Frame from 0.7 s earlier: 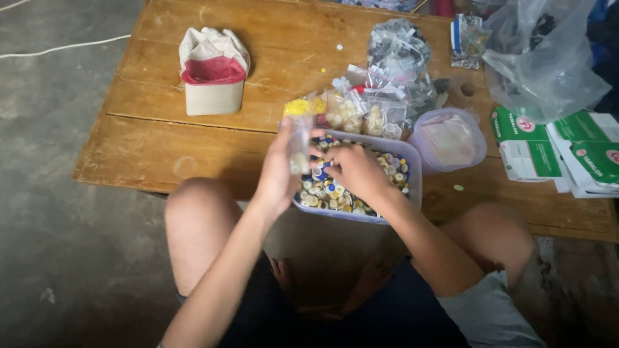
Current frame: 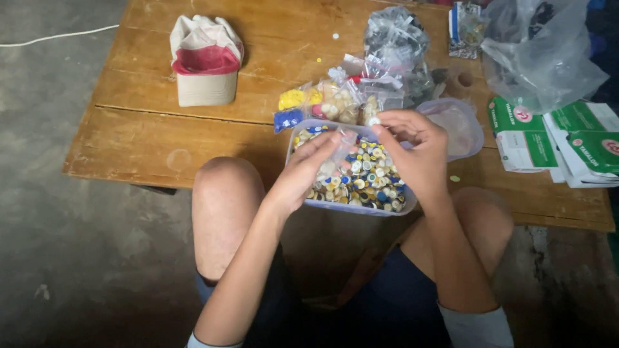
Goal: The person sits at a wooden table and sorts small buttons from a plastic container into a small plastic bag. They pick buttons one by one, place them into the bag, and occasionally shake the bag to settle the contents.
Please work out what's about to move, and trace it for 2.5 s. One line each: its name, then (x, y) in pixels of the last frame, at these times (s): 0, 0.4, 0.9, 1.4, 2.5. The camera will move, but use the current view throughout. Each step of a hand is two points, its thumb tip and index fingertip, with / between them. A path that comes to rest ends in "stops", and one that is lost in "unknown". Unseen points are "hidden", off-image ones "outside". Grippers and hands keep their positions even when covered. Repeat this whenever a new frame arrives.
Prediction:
small clear bag of white buttons: (334, 158) (333, 167) (311, 157) (313, 159) (322, 154)
left hand: (337, 134)/(353, 135) (336, 145)/(349, 146) (321, 154)/(316, 143) (337, 159)/(322, 138) (342, 159)/(324, 137)
right hand: (373, 127)/(380, 113) (354, 144)/(347, 137) (361, 178)/(362, 167) (356, 174)/(354, 161) (347, 153)/(343, 150)

